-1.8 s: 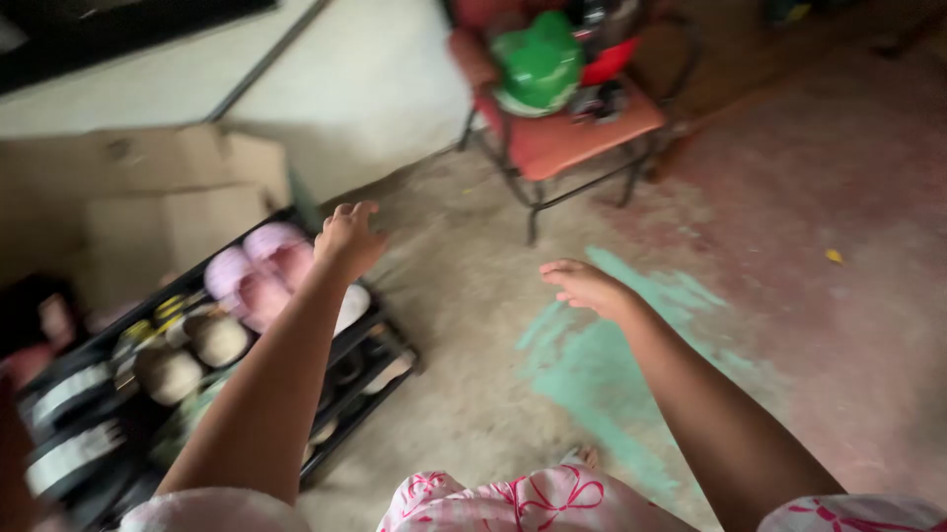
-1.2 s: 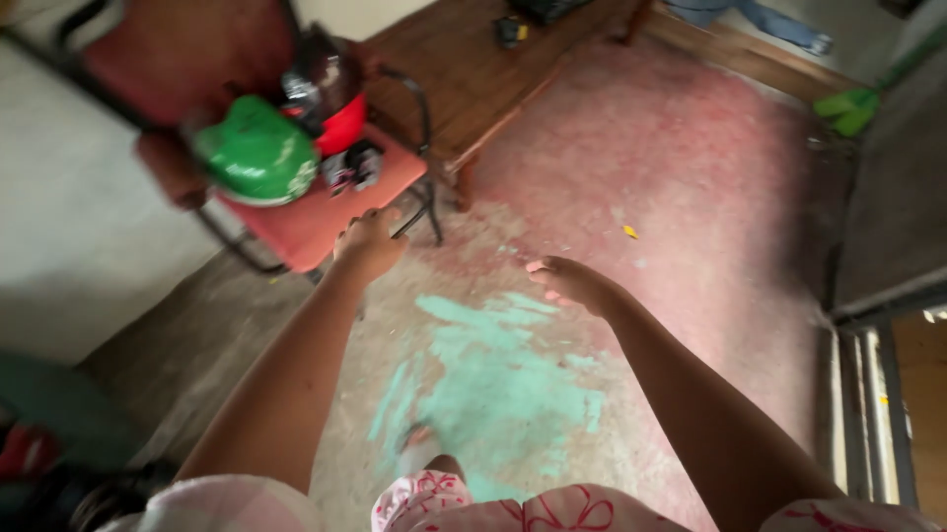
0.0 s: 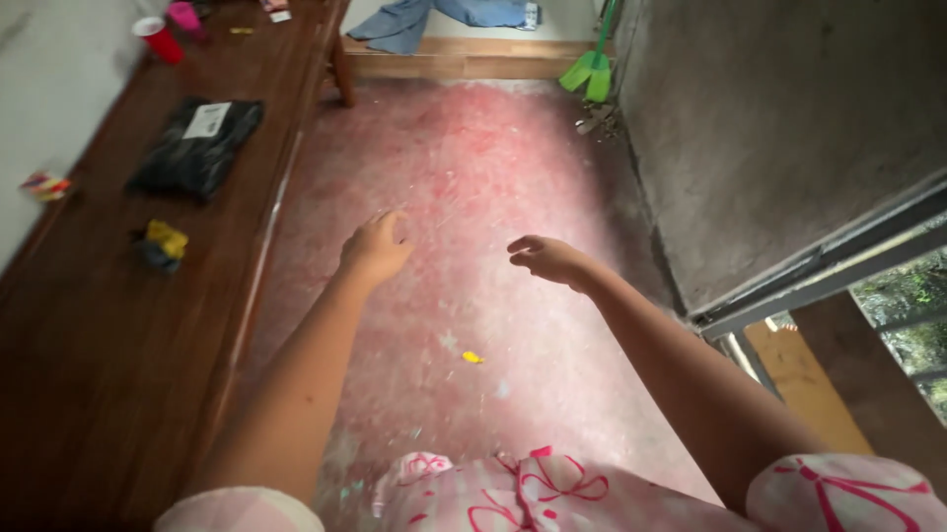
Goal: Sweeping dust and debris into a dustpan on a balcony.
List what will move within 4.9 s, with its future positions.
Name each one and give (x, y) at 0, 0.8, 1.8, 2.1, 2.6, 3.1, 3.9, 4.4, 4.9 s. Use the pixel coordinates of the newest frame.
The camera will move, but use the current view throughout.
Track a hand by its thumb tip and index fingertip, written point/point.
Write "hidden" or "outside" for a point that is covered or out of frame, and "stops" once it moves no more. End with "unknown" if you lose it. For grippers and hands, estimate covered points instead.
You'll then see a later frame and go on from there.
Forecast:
green plastic broom: (604, 30) (604, 30) (604, 30) (604, 30) (604, 30) (651, 74) (677, 76) (664, 157) (639, 132)
pile of small debris: (604, 121) (604, 121) (604, 121) (604, 121) (604, 121) (604, 121) (604, 121) (691, 112) (729, 288)
left hand: (408, 242)/(401, 215) (496, 52)/(492, 35) outside outside outside outside outside outside outside
right hand: (513, 262)/(509, 252) (570, 81)/(566, 82) outside outside outside outside outside (681, 64)/(673, 60) (661, 19)/(663, 18)

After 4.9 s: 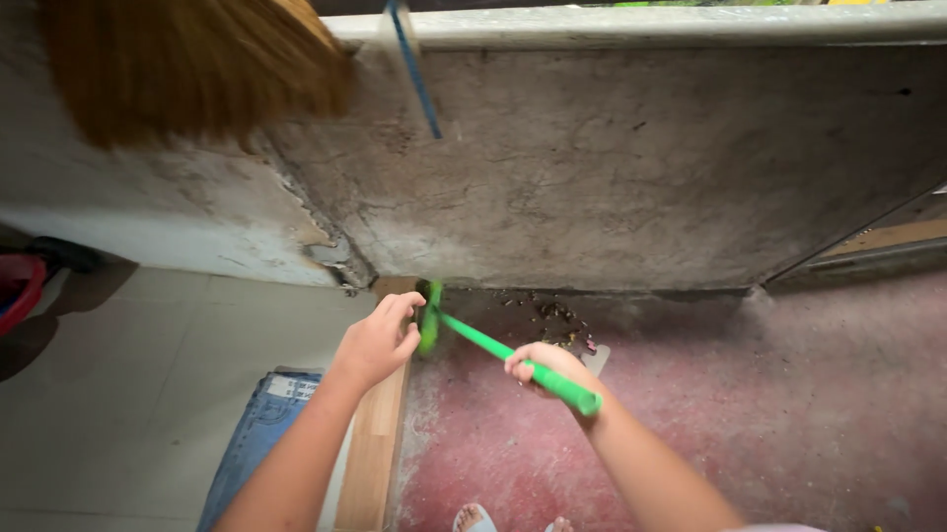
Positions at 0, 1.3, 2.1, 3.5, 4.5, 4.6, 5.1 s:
green plastic broom: (500, 350) (787, 440) (667, 355) (727, 366) (935, 477) outside outside
left hand: (415, 330)/(420, 303) (663, 337)/(680, 322) (668, 335)/(674, 322) (694, 287)/(697, 287) (917, 367)/(920, 370) (933, 376)/(938, 380) outside
right hand: (509, 362)/(517, 363) (790, 460)/(790, 466) (665, 366)/(673, 374) (761, 391)/(759, 393) outside/(946, 514) outside outside

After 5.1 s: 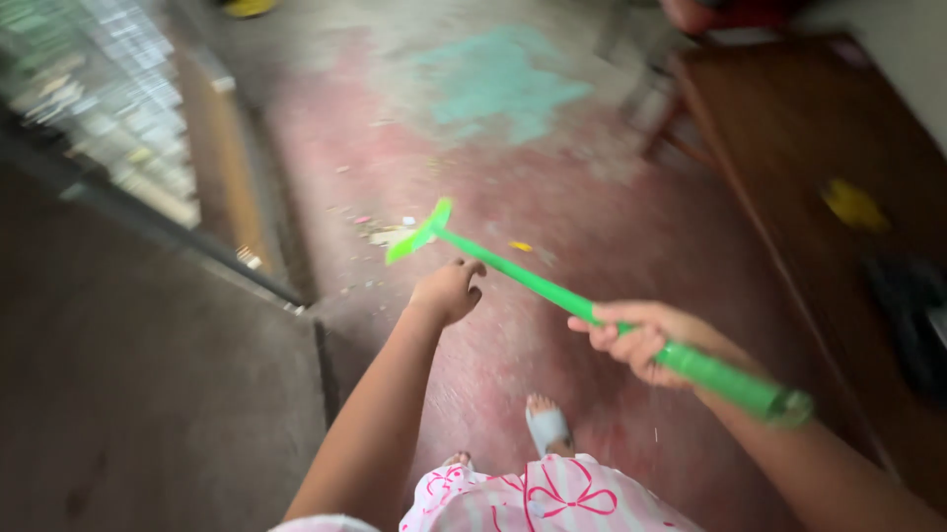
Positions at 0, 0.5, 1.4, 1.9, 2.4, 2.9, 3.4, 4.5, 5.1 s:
green plastic broom: (555, 293) outside outside (647, 506) (812, 424) (874, 492) (724, 315) (668, 183) (577, 207)
left hand: (471, 293)/(477, 275) (653, 384)/(671, 357) (758, 515)/(777, 500) (651, 386)/(674, 366) (698, 323)/(719, 308) (774, 306)/(790, 292) (723, 307)/(734, 297) (591, 162)/(602, 151) (483, 171)/(487, 161)
right hand: (603, 308)/(577, 325) outside outside (613, 483)/(621, 485) (874, 473)/(872, 481) (833, 443)/(835, 448) (755, 339)/(764, 345) (698, 210)/(699, 212) (592, 172)/(593, 178)

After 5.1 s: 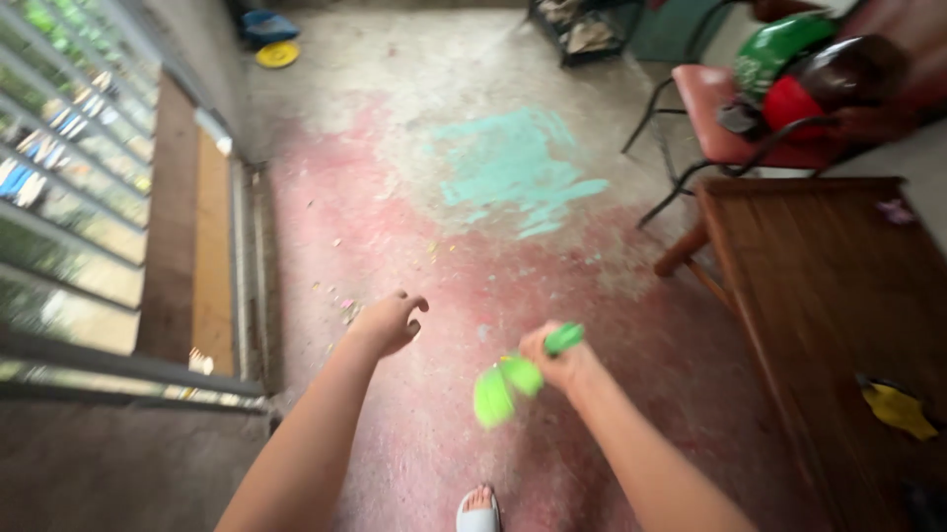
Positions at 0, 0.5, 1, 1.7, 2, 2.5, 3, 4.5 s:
green plastic broom: (525, 364) (441, 352) (349, 381) (368, 366) (434, 299) (407, 219) (317, 297) (475, 63)
left hand: (415, 327)/(424, 312) (333, 337)/(340, 319) (271, 393)/(275, 377) (307, 339)/(310, 326) (322, 317)/(323, 304) (319, 262)/(329, 254) (266, 267)/(276, 259) (494, 135)/(496, 72)
right hand: (545, 326)/(546, 333) (466, 399)/(469, 401) (389, 365)/(395, 360) (393, 348)/(399, 342) (463, 263)/(463, 269) (442, 235)/(441, 226) (349, 278)/(352, 287) (524, 54)/(511, 63)

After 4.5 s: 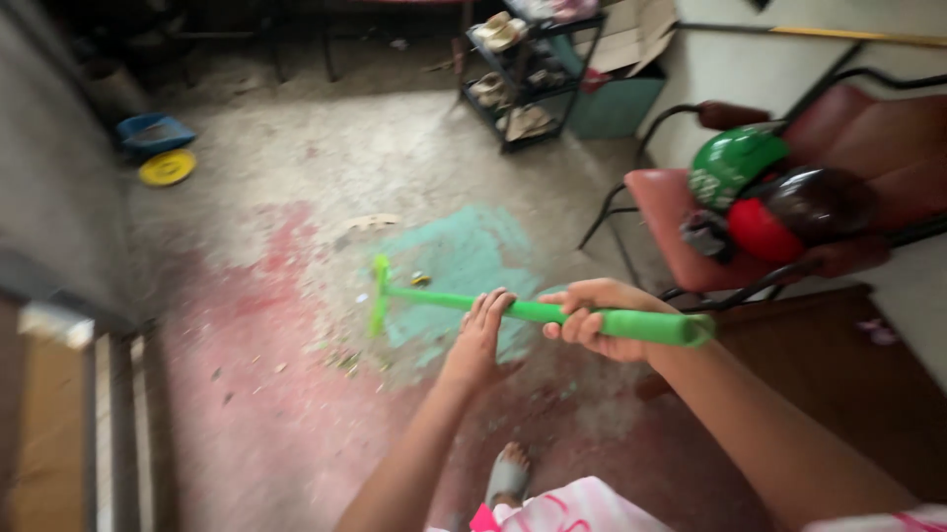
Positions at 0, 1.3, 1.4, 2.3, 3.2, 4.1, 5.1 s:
green plastic broom: (496, 306) (530, 209) (533, 199) (501, 193) (585, 150) (629, 57) (628, 56)
left hand: (519, 371)/(515, 295) (499, 168)/(513, 163) (503, 163)/(518, 158) (498, 135)/(512, 131) (561, 55)/(571, 50) outside outside
right hand: (565, 305)/(543, 305) (563, 225)/(559, 224) (565, 216)/(562, 219) (514, 205)/(519, 207) (565, 166)/(568, 166) (618, 71)/(622, 70) (613, 75)/(615, 79)

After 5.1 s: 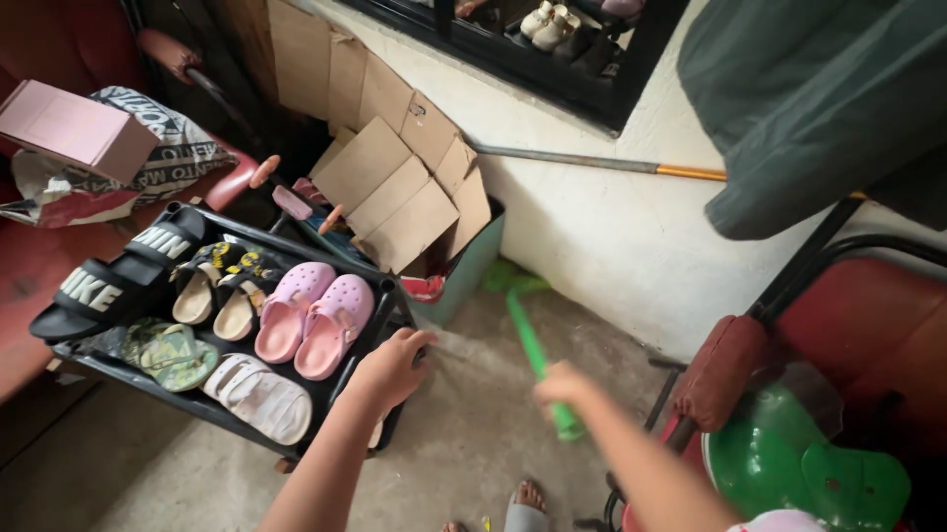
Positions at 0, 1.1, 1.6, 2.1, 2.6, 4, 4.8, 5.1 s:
green plastic broom: (530, 343) (656, 417) (591, 342) (616, 354) (593, 349) (586, 447) outside (603, 404)
left hand: (427, 358)/(436, 335) (544, 326)/(555, 307) (531, 276)/(550, 263) (520, 269)/(541, 261) (508, 263)/(527, 258) (540, 347)/(560, 344) (529, 345)/(548, 340) (483, 363)/(500, 350)
right hand: (542, 398)/(544, 395) (744, 410)/(703, 409) (602, 397)/(603, 399) (674, 399)/(669, 376) (597, 383)/(602, 390) (614, 500)/(601, 484) outside (628, 457)/(631, 458)

